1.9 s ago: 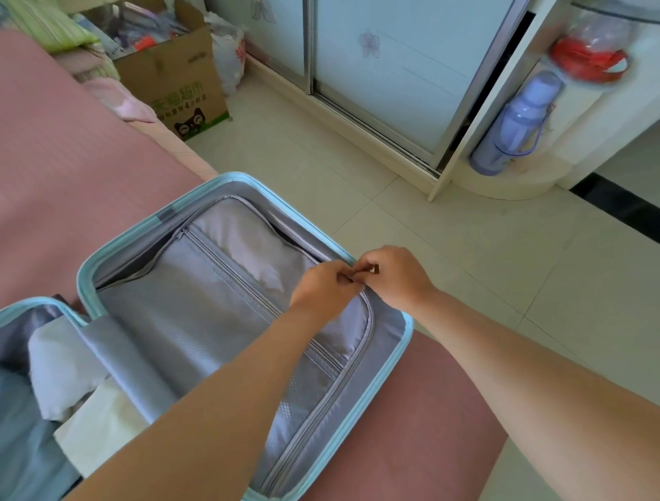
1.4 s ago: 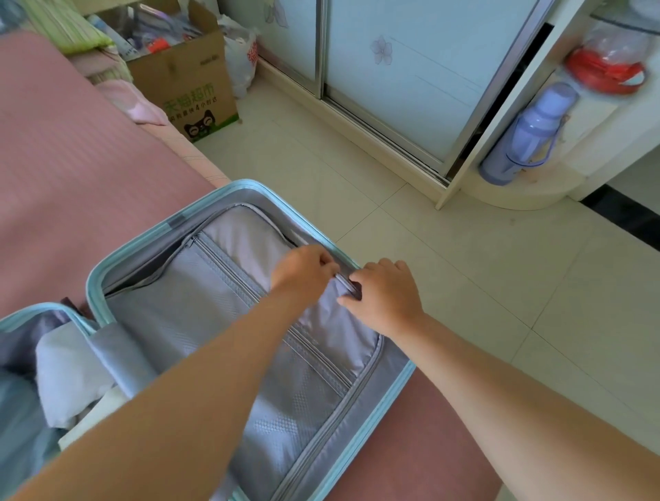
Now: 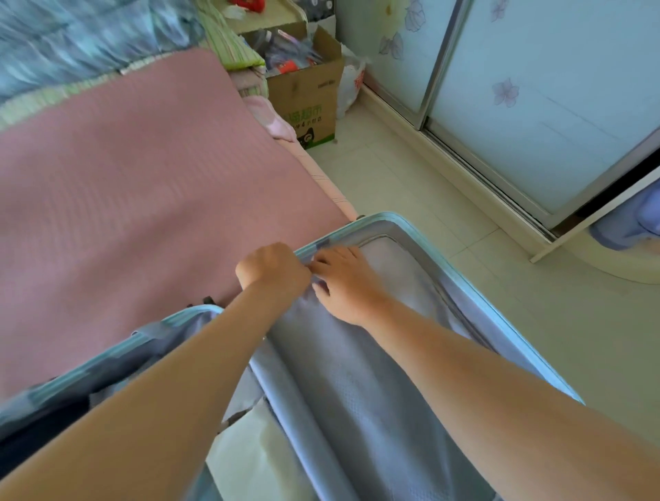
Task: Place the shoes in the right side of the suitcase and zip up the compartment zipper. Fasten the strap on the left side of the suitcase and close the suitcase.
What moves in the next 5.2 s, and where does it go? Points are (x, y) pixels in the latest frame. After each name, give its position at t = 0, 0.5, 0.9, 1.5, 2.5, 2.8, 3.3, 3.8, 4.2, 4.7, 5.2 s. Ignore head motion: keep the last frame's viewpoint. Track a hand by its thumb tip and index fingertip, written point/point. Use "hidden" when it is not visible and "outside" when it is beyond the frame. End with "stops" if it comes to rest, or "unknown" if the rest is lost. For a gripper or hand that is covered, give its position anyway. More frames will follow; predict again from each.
light blue hard-shell suitcase: (289, 393) (302, 411) (300, 442) stops
left hand: (292, 267)/(286, 266) (240, 308)/(238, 306) (96, 376)/(83, 353) (29, 351)/outside outside outside outside outside outside outside outside
right hand: (322, 280)/(310, 275) (282, 326)/(264, 301) (204, 359)/(190, 328) (104, 346)/(95, 346) outside outside outside outside outside outside outside

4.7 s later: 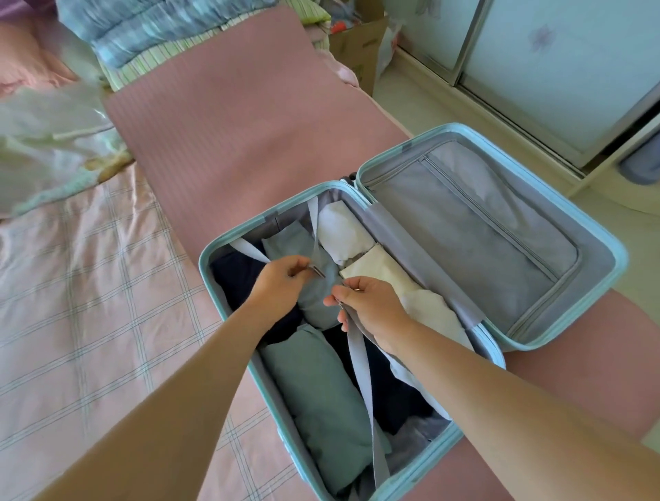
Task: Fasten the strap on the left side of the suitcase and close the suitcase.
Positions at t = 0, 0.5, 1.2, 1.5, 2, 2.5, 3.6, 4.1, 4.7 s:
light blue hard-shell suitcase: (407, 284) (407, 284) (407, 284) (407, 284) (367, 264) (387, 248) (364, 312) (335, 314) (321, 300)
left hand: (310, 272)/(319, 273) (314, 284)/(307, 306) (312, 303)/(317, 307) (341, 271)/(350, 258) (528, 205)/(530, 184) (572, 183)/(614, 149) (291, 372)/(376, 283) (368, 317)/(406, 271) (488, 288)/(463, 298)
right hand: (335, 290)/(334, 295) (331, 290)/(327, 289) (323, 313)/(327, 293) (382, 271)/(381, 267) (579, 215)/(581, 188) (639, 215)/(618, 207) (419, 384)/(461, 294) (454, 335)/(463, 291) (519, 307)/(480, 290)

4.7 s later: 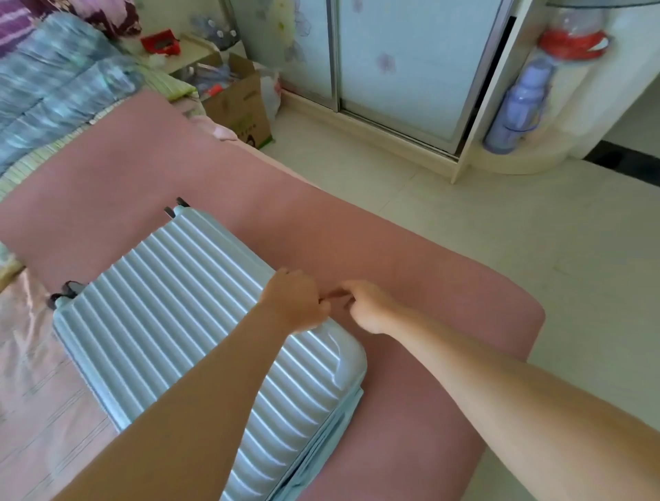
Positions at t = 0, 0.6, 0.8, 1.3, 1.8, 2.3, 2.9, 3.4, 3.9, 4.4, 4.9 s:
light blue hard-shell suitcase: (211, 346) (222, 340) (223, 338) (223, 341) (211, 369) (202, 375) (205, 375) (210, 380) (192, 391) (188, 397) (200, 373)
left hand: (321, 294)/(307, 309) (318, 287)/(311, 304) (316, 287)/(307, 306) (327, 299)/(326, 316) (332, 402)/(336, 389) (318, 485)/(334, 489) (168, 437)/(186, 453) (166, 448)/(184, 451) (162, 490)/(187, 480) outside outside
right hand: (355, 301)/(324, 297) (349, 324)/(339, 328) (344, 316)/(328, 321) (367, 329)/(368, 334) (354, 424)/(364, 447) (344, 445)/(345, 465) (335, 437)/(335, 465) (331, 431)/(327, 458) (318, 482)/outside outside outside

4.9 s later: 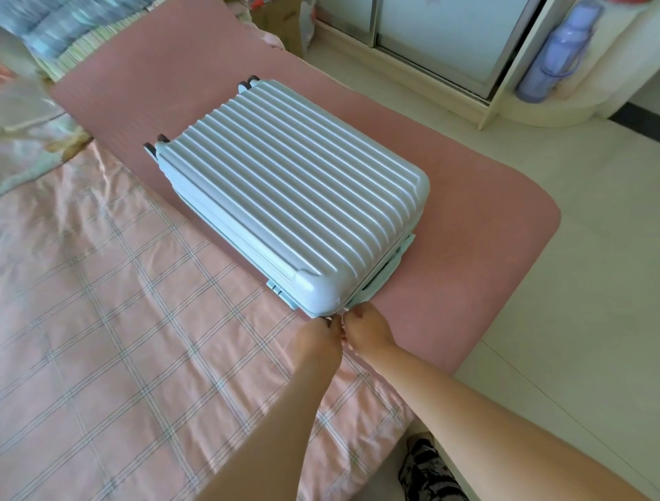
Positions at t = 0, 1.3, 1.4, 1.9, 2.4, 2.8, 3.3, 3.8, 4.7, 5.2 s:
light blue hard-shell suitcase: (294, 191) (293, 192) (292, 193) (293, 192) (301, 184) (339, 164) (351, 150) (355, 169) (361, 159) (365, 172)
left hand: (334, 316)/(339, 340) (329, 315)/(325, 330) (323, 312)/(315, 328) (302, 308)/(293, 320) (331, 236)/(326, 210) (420, 177)/(417, 164) (357, 166)/(341, 157) (278, 175)/(244, 154) (271, 195)/(277, 183) (229, 142)/(237, 135)
right hand: (346, 317)/(344, 322) (342, 321)/(341, 339) (343, 298)/(346, 307) (358, 287)/(369, 278) (386, 282)/(380, 277) (459, 200)/(450, 191) (385, 185)/(388, 142) (332, 223)/(301, 212) (296, 179)/(285, 164) (256, 125)/(257, 135)

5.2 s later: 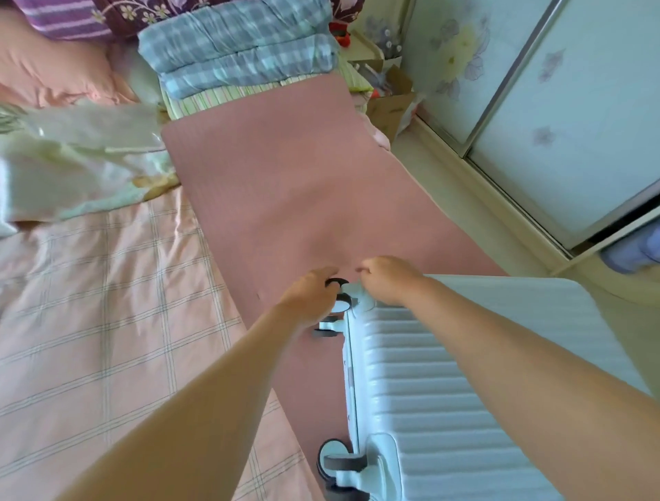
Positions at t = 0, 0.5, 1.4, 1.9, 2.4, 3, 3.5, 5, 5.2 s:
light blue hard-shell suitcase: (485, 393) (473, 369) (469, 358) (469, 358) (477, 355) (473, 364) (466, 360) (497, 423) (500, 427)
left hand: (331, 283)/(339, 271) (316, 291)/(331, 295) (385, 289)/(384, 288) (387, 299)/(386, 301) (358, 293)/(357, 300) (345, 304)/(348, 304) (349, 292)/(347, 300) (321, 478)/(344, 464) (323, 499)/(329, 496)
right hand: (365, 272)/(358, 274) (374, 279)/(355, 292) (387, 289)/(379, 271) (389, 293)/(383, 296) (363, 287)/(362, 299) (345, 295)/(357, 306) (346, 295)/(361, 304) outside/(397, 470) outside/(393, 456)

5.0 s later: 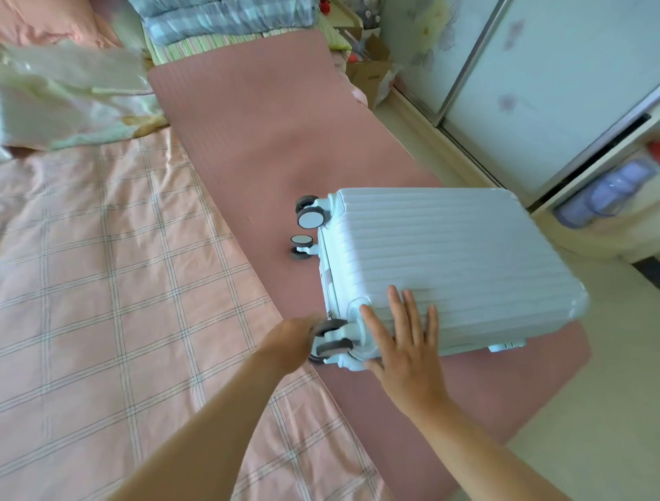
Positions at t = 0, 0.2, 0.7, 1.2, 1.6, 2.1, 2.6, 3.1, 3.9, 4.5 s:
light blue hard-shell suitcase: (443, 271) (445, 274) (460, 279) (456, 274) (459, 237) (450, 153) (447, 128) (451, 119) (428, 144) (439, 132)
left hand: (307, 330)/(325, 323) (309, 344)/(314, 346) (362, 385)/(366, 391) (401, 351)/(395, 288) (394, 238)/(378, 185) (352, 118)/(344, 111) (334, 109)/(327, 113) (362, 73)/(371, 88) (493, 121)/(499, 116) (479, 122)/(460, 98)
right hand: (367, 374)/(366, 306) (366, 362)/(363, 299) (397, 373)/(428, 317) (410, 363)/(448, 307) (409, 300)/(429, 227) (405, 148)/(415, 101) (391, 111)/(388, 88) (359, 96)/(374, 106) (545, 147)/(524, 150) (539, 125)/(547, 135)

